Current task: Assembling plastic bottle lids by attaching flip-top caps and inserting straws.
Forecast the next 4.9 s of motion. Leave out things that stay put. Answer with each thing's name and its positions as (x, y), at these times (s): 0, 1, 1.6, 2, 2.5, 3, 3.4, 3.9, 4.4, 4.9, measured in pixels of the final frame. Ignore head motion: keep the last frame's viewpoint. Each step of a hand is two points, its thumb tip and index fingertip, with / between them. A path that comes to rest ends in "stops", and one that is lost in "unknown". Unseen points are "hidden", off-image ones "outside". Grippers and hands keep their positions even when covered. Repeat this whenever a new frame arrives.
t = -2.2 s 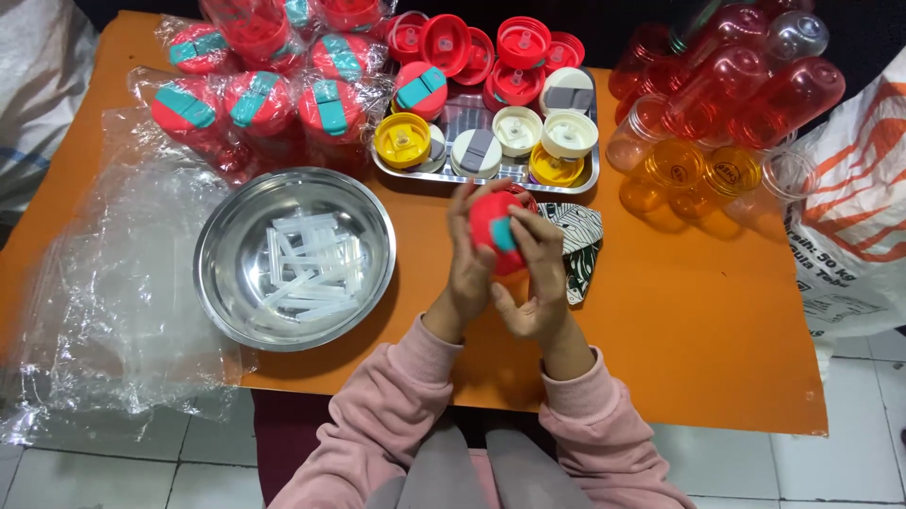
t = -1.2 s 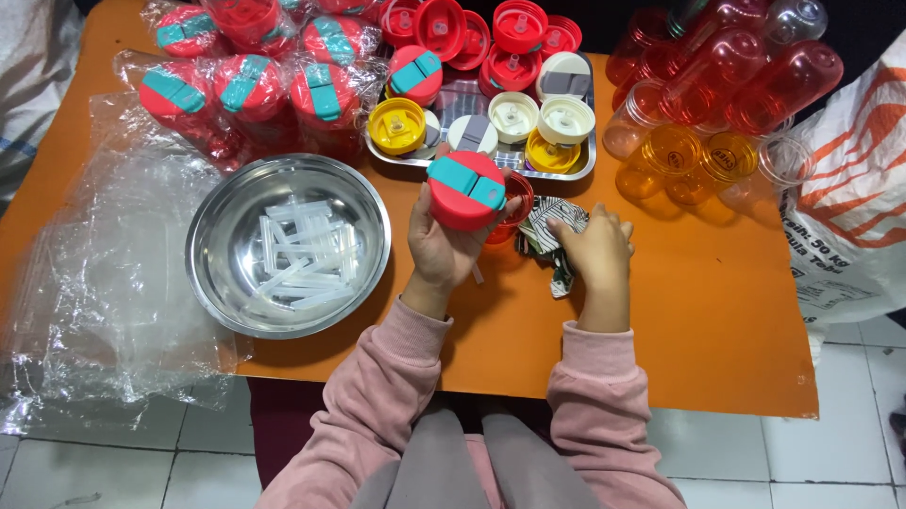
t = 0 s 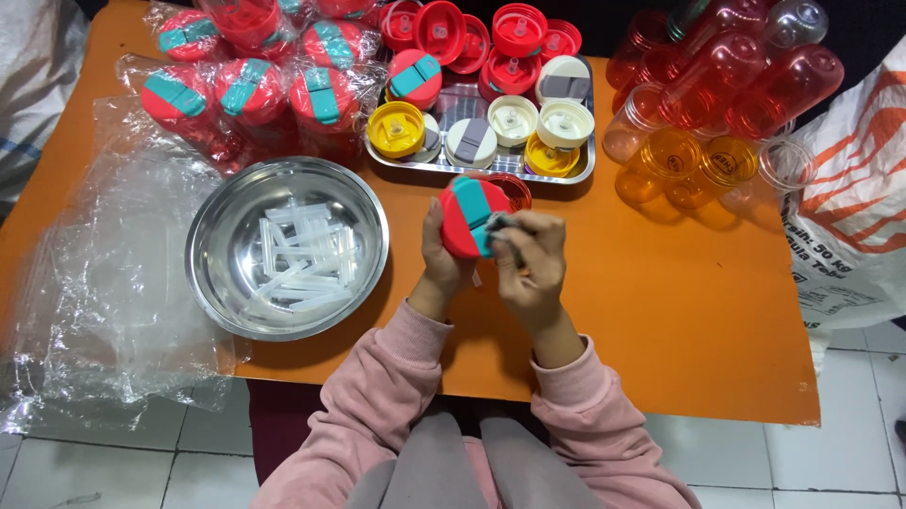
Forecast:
red lid with teal flip cap: (473, 218) (466, 214) (476, 220) (500, 236) (474, 211) (476, 219) (474, 223) (464, 216) (483, 219) (475, 214)
black and white patterned cloth: (501, 230) (523, 235) (505, 240) (541, 258) (535, 259) (520, 257) (516, 260) (494, 266) (568, 242) (530, 240)
left hand: (434, 198)/(475, 173) (416, 201)/(481, 185) (487, 223)/(498, 214) (515, 255)/(519, 200) (461, 215)/(478, 161) (466, 223)/(482, 189) (459, 221)/(478, 183) (454, 223)/(469, 187) (450, 217)/(492, 174) (428, 206)/(498, 178)
right hand: (498, 239)/(498, 237) (483, 247)/(501, 232) (496, 260)/(494, 226) (538, 250)/(527, 236) (517, 247)/(519, 228) (500, 259)/(491, 245) (504, 253)/(496, 245) (493, 265)/(483, 251) (587, 220)/(584, 208) (554, 206)/(558, 183)

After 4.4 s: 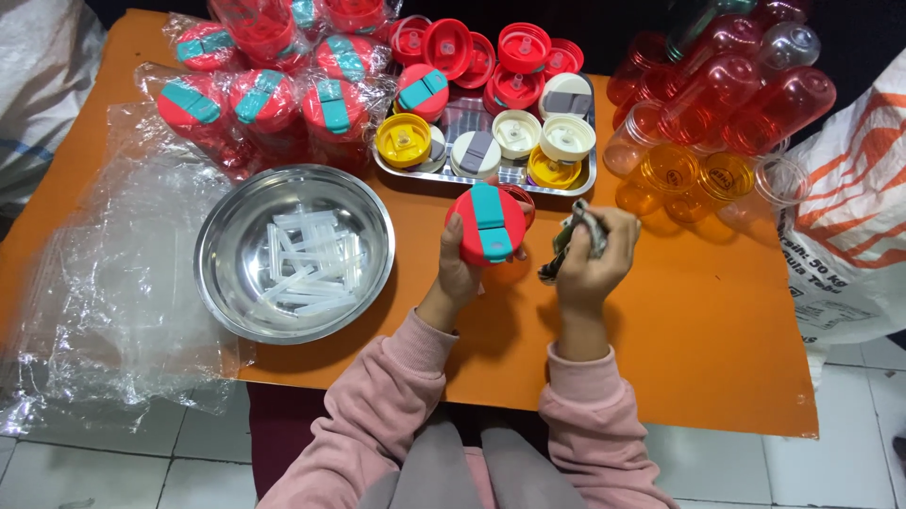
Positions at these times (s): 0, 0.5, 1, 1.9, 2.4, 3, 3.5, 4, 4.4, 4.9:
red lid with teal flip cap: (487, 223) (479, 218) (536, 262) (514, 263) (426, 196) (447, 190) (434, 192) (460, 203) (481, 221) (481, 228)
black and white patterned cloth: (575, 238) (537, 235) stops
clear plastic straw: (479, 277) (479, 277) (479, 277) (479, 277) (479, 277) (468, 282) (479, 275) (516, 249) stops
left hand: (455, 220)/(496, 181) (433, 209)/(502, 184) (527, 287)/(514, 185) (527, 261)/(527, 247) (415, 195)/(403, 186) (405, 184)/(436, 171) (381, 178)/(414, 161) (418, 193)/(438, 163) (462, 204)/(481, 180) (477, 210)/(489, 186)
right hand: (587, 226)/(585, 215) (556, 212)/(560, 190) (538, 298)/(562, 252) (521, 249)/(529, 247) (493, 271)/(488, 266) (481, 293)/(491, 293) (492, 298)/(484, 281) (500, 253)/(514, 245) (501, 236)/(518, 232) (506, 241)/(511, 239)

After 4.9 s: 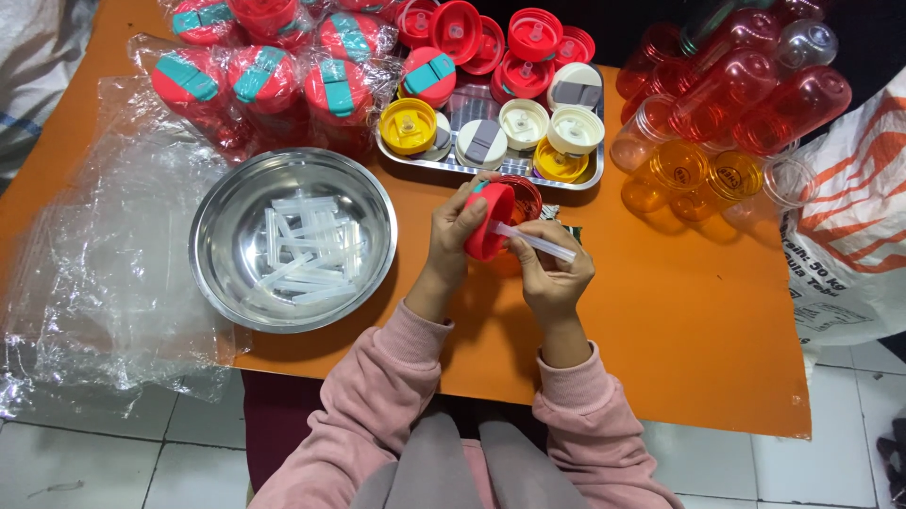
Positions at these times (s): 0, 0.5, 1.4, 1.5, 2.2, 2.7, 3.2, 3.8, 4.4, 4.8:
red lid with teal flip cap: (488, 221) (488, 212) (536, 220) (538, 221) (538, 230) (575, 223) (584, 204) (515, 201) stops
clear plastic straw: (535, 242) (520, 217) (497, 189) (500, 195) (497, 210) (525, 201) (536, 187) hidden hidden hidden
translucent red bottle: (521, 199) (521, 199) (521, 199) (521, 199) (521, 199) (521, 199) (521, 199) (493, 235) hidden hidden
left hand: (486, 202)/(499, 178) (452, 187)/(491, 164) (473, 195)/(469, 159) (472, 192)/(469, 162) (467, 185)/(474, 172) (479, 203)/(487, 165) (463, 192)/(468, 158) (530, 244)/(505, 181) (515, 225)/(505, 179) (520, 241)/(512, 187)
right hand: (514, 234)/(520, 233) (513, 245)/(540, 213) (498, 250)/(568, 187) (504, 255)/(574, 188) (509, 268)/(559, 193) (552, 265)/(606, 191) (560, 244)/(617, 170) (507, 235)/(508, 165) (485, 195)/(497, 177) (503, 216)/(500, 200)

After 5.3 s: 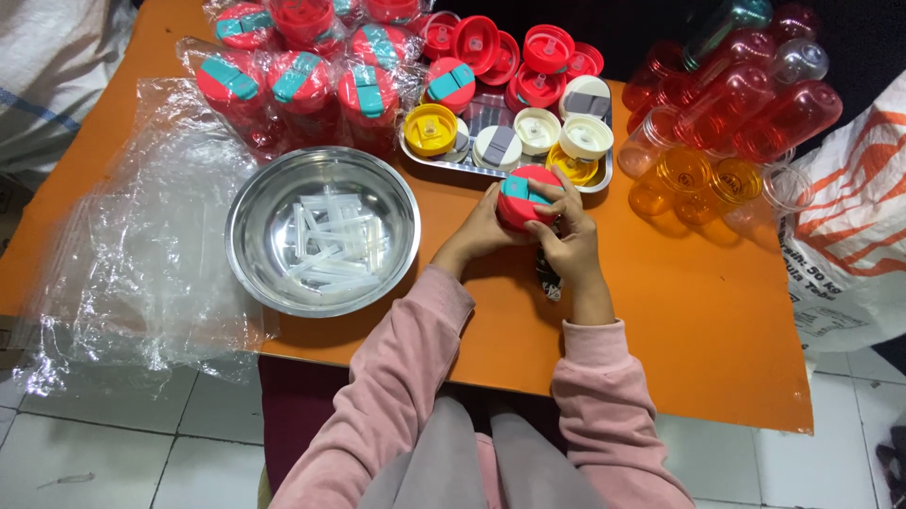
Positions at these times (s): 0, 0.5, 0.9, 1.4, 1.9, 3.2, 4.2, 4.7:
translucent red bottle: hidden (519, 216) (521, 223) (520, 223) (518, 225) (513, 234) stops
left hand: (532, 242)/(524, 194) (529, 236)/(518, 184) (544, 241)/(522, 179) (549, 239)/(527, 177) (540, 247)/(528, 190) (531, 258)/(507, 195) (168, 310)/(100, 300) (172, 303)/(144, 285)
right hand: (522, 220)/(534, 213) (520, 228)/(519, 214) (568, 207)/(563, 179) (571, 213)/(567, 184) (544, 212)/(585, 177) (538, 231)/(546, 186) (205, 324)/(160, 301) (214, 314)/(195, 276)

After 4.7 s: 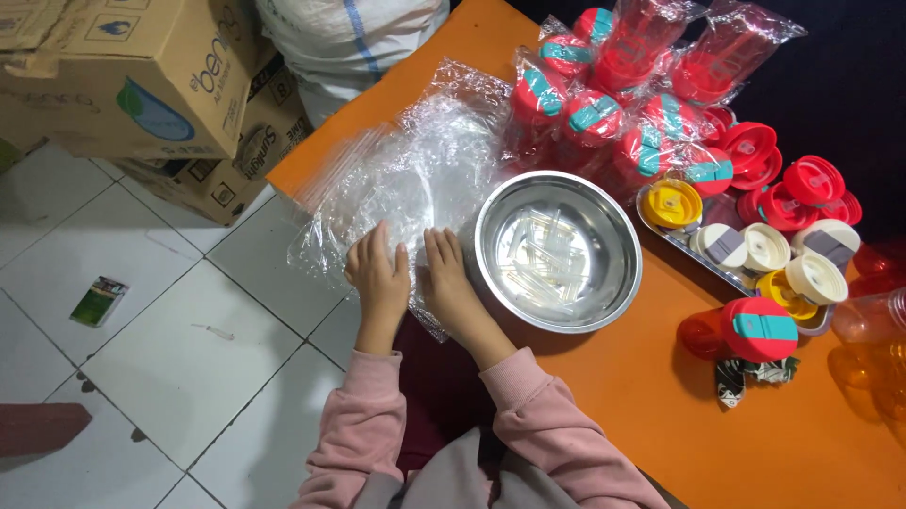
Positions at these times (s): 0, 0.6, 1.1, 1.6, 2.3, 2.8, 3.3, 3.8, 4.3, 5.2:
red lid with teal flip cap: (760, 328) (760, 328) (760, 328) (760, 328) (760, 328) (760, 328) (760, 328) (767, 328) (798, 334) outside
translucent red bottle: (708, 334) (708, 334) (708, 334) (708, 334) (708, 334) (708, 334) (708, 334) (709, 337) (723, 327) (829, 341)
clear plastic bag: (411, 191) (424, 199) (659, 246) (751, 327) (781, 323) (809, 315) (744, 273) (727, 273) (725, 278) (752, 319)
left hand: (401, 246)/(386, 221) (377, 248)/(368, 223) (578, 247)/(583, 242) (721, 292)/(695, 293) (770, 266)/(773, 253) (759, 368)/(840, 306) (715, 281)/(721, 274) (714, 282)/(707, 279) (716, 283)/(715, 276) (749, 322)/(743, 306)
right hand: (423, 271)/(425, 233) (504, 264)/(492, 260) (708, 339)/(711, 325) (813, 389)/(824, 378) (833, 332)/(853, 315) (832, 340)/(843, 333) (854, 338)/(845, 324) (723, 347)/(748, 308) (755, 343)/(815, 319) (882, 424)/outside

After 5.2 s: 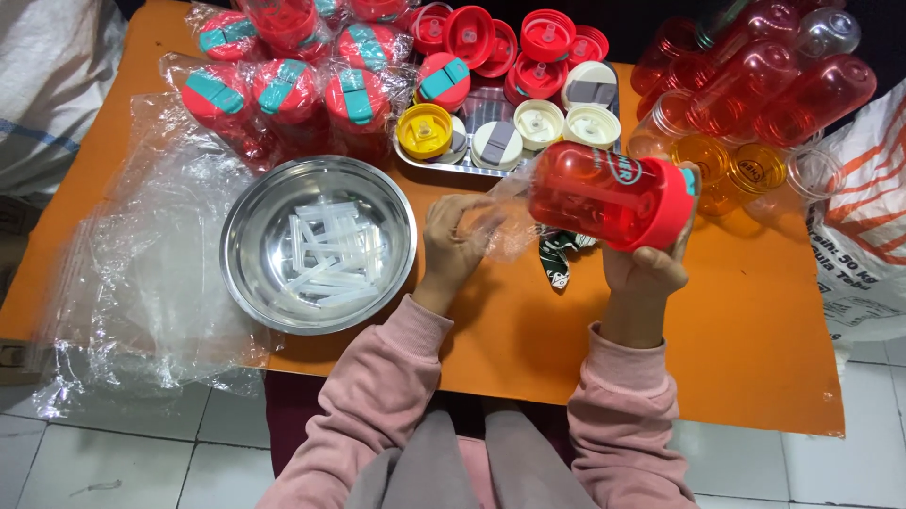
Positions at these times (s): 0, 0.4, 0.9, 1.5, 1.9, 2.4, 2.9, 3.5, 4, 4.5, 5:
red lid with teal flip cap: (667, 206) (605, 214) (567, 216) (609, 205) (535, 207) (543, 212) (553, 207) (537, 217) (539, 210) (526, 198) (501, 192)
clear plastic straw: (602, 197) (542, 217) hidden hidden hidden hidden hidden hidden hidden hidden hidden
translucent red bottle: (590, 191) (542, 204) (516, 204) (553, 181) (482, 186) (503, 184) (511, 188) (488, 193) (513, 219) (509, 223) (501, 223)
clear plastic bag: (507, 212) (507, 206) (504, 203) (532, 176) (474, 187) (490, 190) (503, 194) (497, 201) (522, 210) (516, 210) (501, 209)
left hand: (505, 216)/(493, 204) (497, 219)/(477, 179) (521, 234)/(492, 182) (514, 241)/(505, 238) (469, 205)/(483, 183) (499, 214)/(514, 202) (455, 199)/(510, 199) (462, 197)/(504, 193) (491, 204)/(482, 235) (514, 226)/(499, 180) (470, 192)/(459, 165)
right hand: (640, 250)/(685, 164) (569, 264)/(629, 180) (536, 255)/(585, 182) (560, 242)/(634, 176) (499, 243)/(564, 170) (505, 243)/(569, 178) (523, 245)/(578, 174) (507, 261)/(549, 181) (512, 245)/(545, 168) (515, 214)/(550, 164) (534, 213)/(533, 185)

